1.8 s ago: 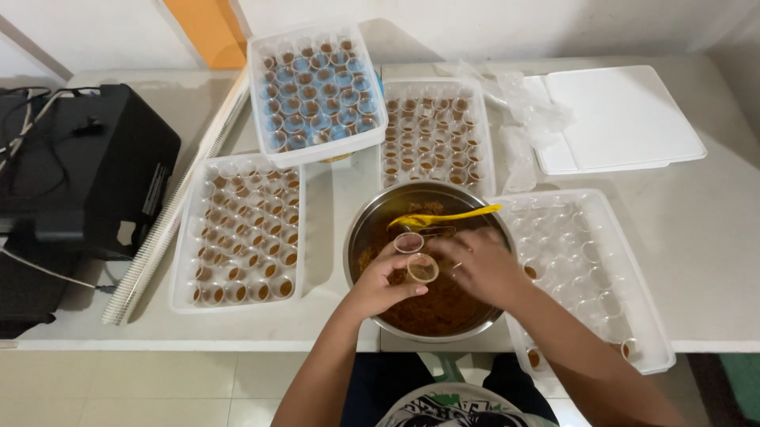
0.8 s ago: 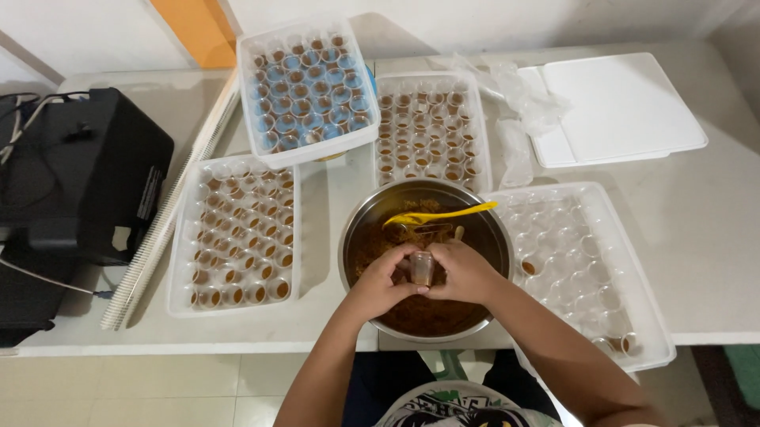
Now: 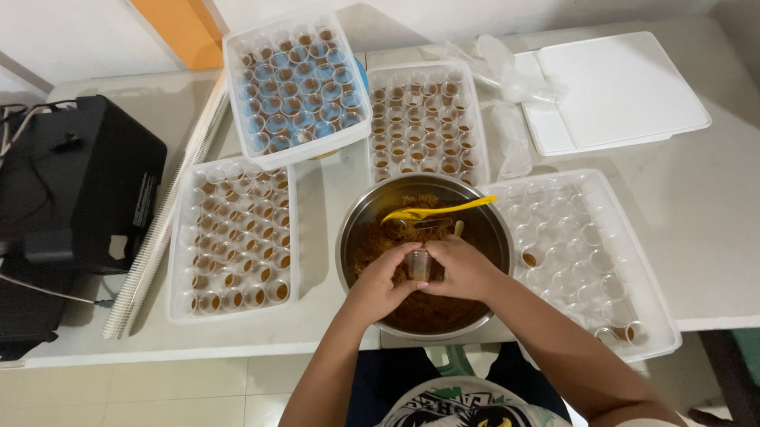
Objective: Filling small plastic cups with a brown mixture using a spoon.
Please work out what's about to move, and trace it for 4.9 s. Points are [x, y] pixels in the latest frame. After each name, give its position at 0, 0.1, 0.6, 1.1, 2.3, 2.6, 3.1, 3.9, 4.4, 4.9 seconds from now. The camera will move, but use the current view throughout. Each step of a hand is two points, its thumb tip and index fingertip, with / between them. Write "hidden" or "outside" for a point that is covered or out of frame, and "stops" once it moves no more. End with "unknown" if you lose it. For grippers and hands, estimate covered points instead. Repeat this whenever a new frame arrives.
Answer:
small metal spoon: [458, 230] [458, 230] [458, 230] [458, 230] [458, 230] [458, 230] [458, 230] [458, 230] [458, 230] [453, 251]
clear plastic cup with powder residue: [418, 259] [418, 258] [409, 252] [439, 226] [399, 237] [398, 237] [399, 236] [398, 237] [415, 234] [396, 227]
small clear plastic cup: [418, 272] [418, 271] [407, 263] [412, 260] [648, 294] [638, 290] hidden hidden [628, 303] [628, 303]
small clear plastic cup: hidden hidden hidden hidden hidden hidden hidden [628, 293] [433, 268] [410, 254]
left hand: [425, 285]/[419, 244] [422, 282]/[419, 245] [420, 273]/[414, 245] [418, 277]/[415, 247] [407, 260]/[409, 247] [407, 258]/[410, 247] [408, 258]/[411, 247] [408, 260]/[411, 249] [433, 288]/[428, 247] [420, 269]/[413, 242]
right hand: [420, 289]/[420, 257] [420, 289]/[424, 259] [420, 278]/[419, 264] [458, 242]/[443, 240] [651, 303]/[649, 301] [639, 305]/[638, 304] [624, 293]/[625, 290] [630, 291]/[630, 294] [445, 259]/[442, 252] [458, 238]/[458, 237]

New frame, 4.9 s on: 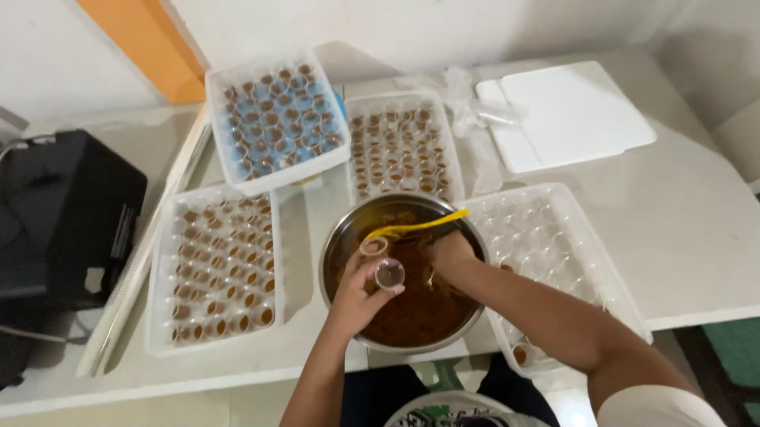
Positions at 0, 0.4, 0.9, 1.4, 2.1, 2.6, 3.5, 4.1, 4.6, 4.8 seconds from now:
small metal spoon: [432, 270] [425, 276] [420, 272] [438, 244] [412, 257] [407, 268] [408, 271] [410, 266] [413, 259] [448, 250]
right hand: [436, 257]/[436, 256] [436, 274]/[437, 274] [435, 267]/[437, 265] [454, 245]/[458, 243] [441, 265]/[426, 251] [431, 281]/[417, 268] [429, 280]/[421, 270] [431, 272]/[422, 260] [431, 272]/[427, 263] [457, 249]/[459, 245]

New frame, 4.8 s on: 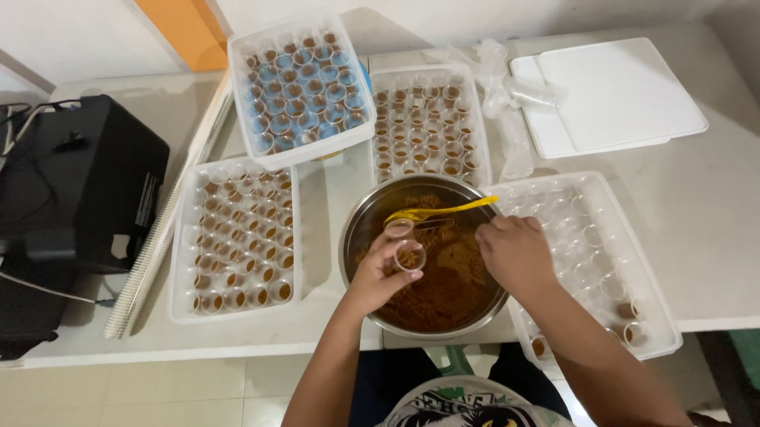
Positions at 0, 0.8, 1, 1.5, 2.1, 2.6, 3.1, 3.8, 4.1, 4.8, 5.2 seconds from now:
clear plastic cup with powder residue: [399, 229] [422, 255] [419, 258] [426, 260] [427, 259] [427, 260] [428, 261] [416, 254] [437, 234] [405, 241] [398, 239]
small clear plastic cup: [410, 256] [416, 266] [416, 266] [428, 272] [431, 270] [432, 270] [433, 270] [415, 262] [411, 266] [447, 239] [445, 238]
left hand: [419, 274]/[418, 246] [424, 283]/[428, 258] [424, 281]/[428, 261] [429, 290]/[423, 242] [428, 283]/[421, 245] [432, 282]/[425, 246] [433, 285]/[425, 246] [413, 276]/[412, 252] [401, 280]/[402, 256] [408, 255]/[409, 232] [393, 240]/[403, 225]
right hand: [483, 237]/[485, 233] [447, 264]/[437, 256] [440, 273]/[431, 262] [429, 289]/[433, 252] [435, 289]/[438, 249] [434, 287]/[437, 249] [436, 288]/[437, 251] [438, 271]/[429, 260] [452, 242]/[449, 229] [457, 251]/[453, 243] [456, 246]/[453, 238]

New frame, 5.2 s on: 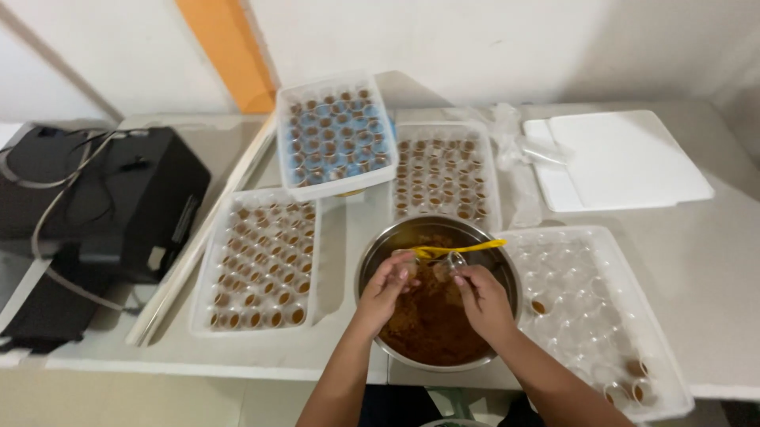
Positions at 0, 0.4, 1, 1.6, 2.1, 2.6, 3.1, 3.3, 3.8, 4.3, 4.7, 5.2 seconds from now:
small metal spoon: hidden hidden [485, 261] [485, 261] [485, 261] [485, 261] [485, 261] [485, 261] [485, 261] [475, 271] [468, 278] [442, 291]
small clear plastic cup: [449, 266] [587, 291] [631, 354] [626, 352] hidden hidden hidden hidden [609, 359] stops
small clear plastic cup: hidden hidden hidden hidden hidden hidden [616, 362] [622, 347] [498, 284] [419, 277] [411, 271] [412, 271]
left hand: [402, 268]/[412, 256] [409, 281]/[413, 264] [408, 281]/[410, 265] [407, 283]/[408, 265] [408, 287]/[408, 265] [405, 283]/[406, 266] [419, 295]/[414, 265] [419, 298]/[414, 267] [420, 290]/[417, 263] [427, 294]/[426, 269] [423, 285]/[421, 265] [424, 286]/[422, 262]
right hand: [460, 278]/[458, 271] [594, 312]/[588, 298] [628, 367]/[631, 358] [619, 367]/[620, 360] [616, 362]/[613, 351] [607, 369]/[600, 356] [616, 368]/[615, 356] [617, 364]/[623, 359] [503, 307]/[503, 299] [459, 276]/[450, 265] [482, 281]/[484, 277] [457, 292]/[459, 291]

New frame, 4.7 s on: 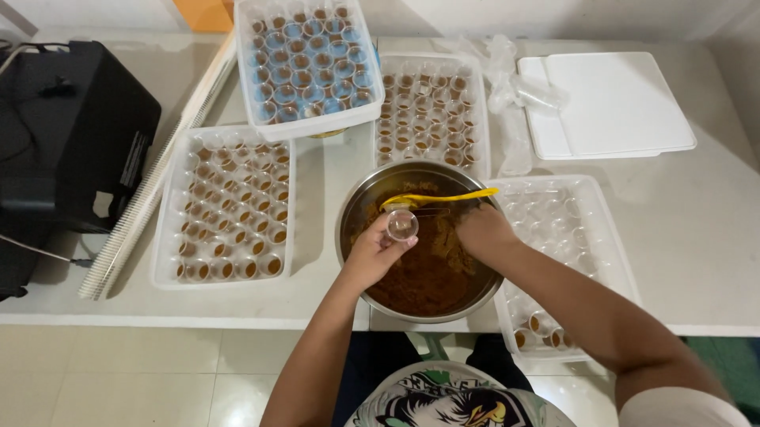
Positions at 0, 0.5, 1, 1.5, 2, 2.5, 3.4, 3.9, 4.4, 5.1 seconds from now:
small metal spoon: [458, 232] [435, 247] [437, 244] [457, 227] [465, 208] [440, 209] [454, 233] stops
clear plastic cup with powder residue: [394, 215] [396, 214] [394, 214] [394, 213] [397, 218] [391, 217] [417, 231] stops
small clear plastic cup: [401, 225] [402, 225] [402, 225] [402, 223] [408, 226] [401, 226] [402, 248] [410, 251] stops
left hand: [413, 241]/[412, 219] [414, 241]/[413, 216] [413, 240]/[410, 216] [412, 239]/[409, 215] [412, 242]/[409, 215] [413, 241]/[409, 219] [423, 259]/[425, 243] [424, 264]/[424, 250] [418, 259]/[412, 222] [419, 258]/[411, 220]
right hand: [470, 235]/[471, 231] [445, 246]/[446, 245] [447, 243]/[447, 242] [470, 227]/[468, 224] [484, 207]/[483, 205] [473, 223]/[460, 208] [445, 238]/[431, 227] [418, 268]/[414, 232] [416, 262]/[419, 224] [420, 262]/[423, 226]

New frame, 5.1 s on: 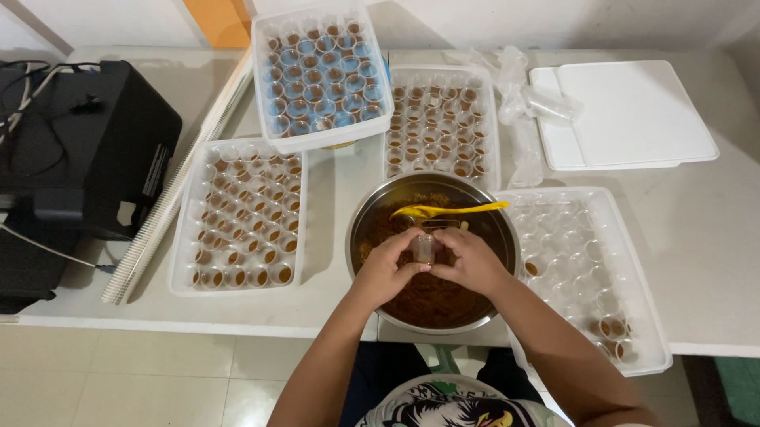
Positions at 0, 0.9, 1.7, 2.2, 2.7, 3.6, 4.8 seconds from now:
clear plastic cup with powder residue: [423, 244] [432, 229] hidden hidden hidden [401, 233] [401, 232]
small clear plastic cup: [423, 256] [425, 261] [590, 287] [599, 315] [619, 309] [592, 305] [584, 300]
left hand: [429, 266]/[421, 229] [428, 279]/[428, 248] unknown
right hand: [431, 270]/[433, 235] [450, 234]/[439, 227] [603, 313]/[593, 290] [604, 340]/[603, 315] [619, 328]/[617, 306] [603, 328]/[593, 307] [584, 317]/[589, 329]

